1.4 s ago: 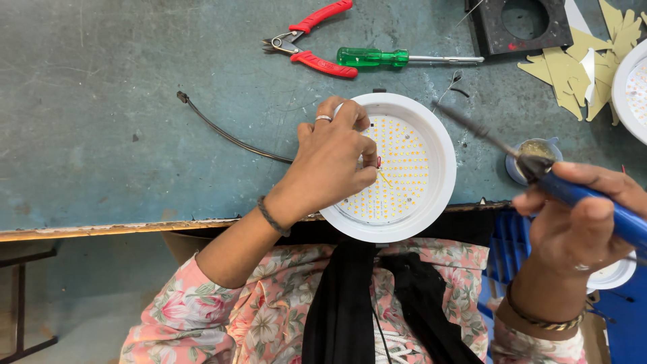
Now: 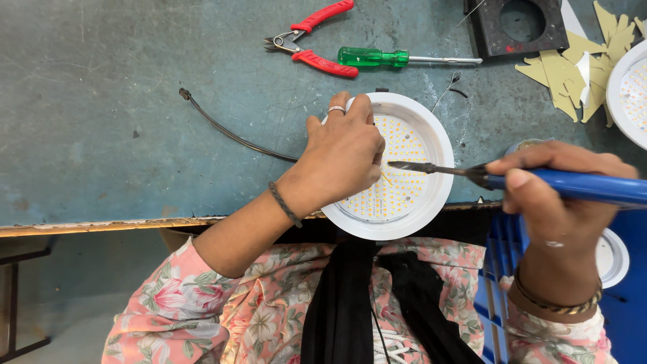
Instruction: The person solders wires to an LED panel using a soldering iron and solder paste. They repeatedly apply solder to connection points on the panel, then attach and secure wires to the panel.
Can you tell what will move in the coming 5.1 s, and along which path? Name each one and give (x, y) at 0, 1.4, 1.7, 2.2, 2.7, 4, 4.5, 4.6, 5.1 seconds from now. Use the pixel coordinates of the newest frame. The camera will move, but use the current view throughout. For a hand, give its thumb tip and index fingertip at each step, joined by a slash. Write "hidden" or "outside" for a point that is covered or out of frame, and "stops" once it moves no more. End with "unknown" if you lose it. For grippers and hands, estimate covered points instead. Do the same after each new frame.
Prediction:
blue soldering iron: (511, 180) (417, 164) (498, 166) (550, 171) (490, 168) (542, 181) (548, 201) (532, 193) (492, 163)
left hand: (367, 172)/(368, 164) (373, 170)/(369, 167) (376, 174)/(372, 170) (368, 173)/(361, 172) (386, 165)/(384, 157) (374, 174)/(359, 177) (365, 181)/(355, 178) stops
right hand: (518, 173)/(504, 170) (379, 196)/(410, 170) (452, 190)/(491, 171) (537, 201)/(557, 168) (463, 191)/(481, 172) (532, 221)/(567, 166) (584, 201)/(565, 195) (560, 184)/(547, 181) (500, 151)/(492, 156)

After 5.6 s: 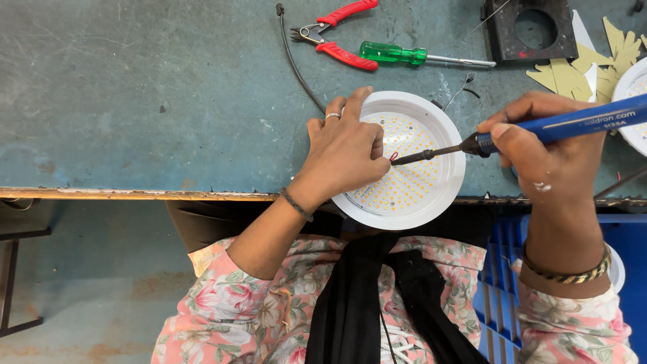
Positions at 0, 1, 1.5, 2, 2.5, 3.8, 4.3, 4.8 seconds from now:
blue soldering iron: (495, 142) (489, 143) (512, 141) (471, 120) (488, 128) (410, 128) stops
round white LED panel with black cable: (395, 161) (395, 160) (397, 160) (390, 157) (381, 160) (339, 152) stops
left hand: (375, 168)/(370, 163) (377, 169)/(372, 164) (379, 168)/(373, 162) (387, 149)/(383, 124) (367, 232)/(359, 210) (326, 155)/(335, 138) (325, 152)/(341, 142) (329, 170)/(332, 161)
right hand: (504, 127)/(494, 129) (498, 130)/(489, 125) (534, 130)/(522, 131) (462, 151)/(472, 125) (470, 161)/(488, 134) (393, 165)/(401, 135) stops

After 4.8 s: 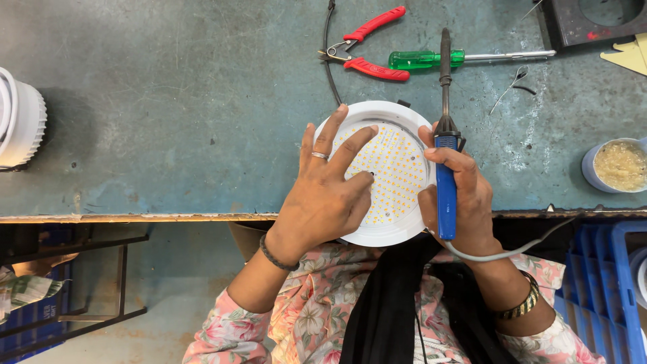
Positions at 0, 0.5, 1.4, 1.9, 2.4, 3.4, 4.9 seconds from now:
blue soldering iron: (446, 147) (447, 148) (450, 149) (451, 150) (452, 155) outside (520, 120)
round white LED panel with black cable: (375, 174) (373, 175) (377, 175) (377, 179) (378, 179) (420, 143) (430, 169)
small blue cup of solder paste: (618, 166) (618, 166) (618, 166) (618, 166) (618, 166) (618, 166) (461, 159)
left hand: (363, 191)/(366, 182) (367, 189)/(359, 183) (373, 185)/(367, 184) (366, 190)/(365, 187) (367, 189)/(363, 186) (415, 146)/(408, 140) (423, 168)/(418, 157)
right hand: (433, 183)/(434, 153) (433, 183)/(438, 154) (437, 184)/(441, 156) (434, 186)/(442, 158) (435, 188)/(442, 165) (580, 188)/outside (443, 189)/(497, 137)

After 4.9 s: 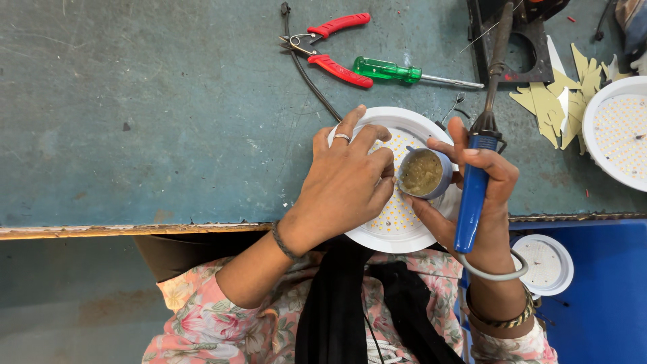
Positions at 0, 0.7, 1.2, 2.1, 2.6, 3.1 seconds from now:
blue soldering iron: (482, 145) (478, 146) (475, 143) (606, 166) (605, 187) (576, 201)
small blue cup of solder paste: (424, 173) (423, 171) (422, 168) (519, 171) (532, 186) (528, 181)
left hand: (389, 179)/(384, 168) (386, 179)/(384, 169) (388, 182)/(385, 171) (379, 179)/(375, 176) (379, 182)/(376, 176) (382, 181)/(381, 182)
right hand: (406, 200)/(467, 158) (404, 197)/(464, 158) (403, 193)/(461, 155) (480, 195)/(577, 181) (500, 202)/(590, 195) (498, 194)/(589, 180)

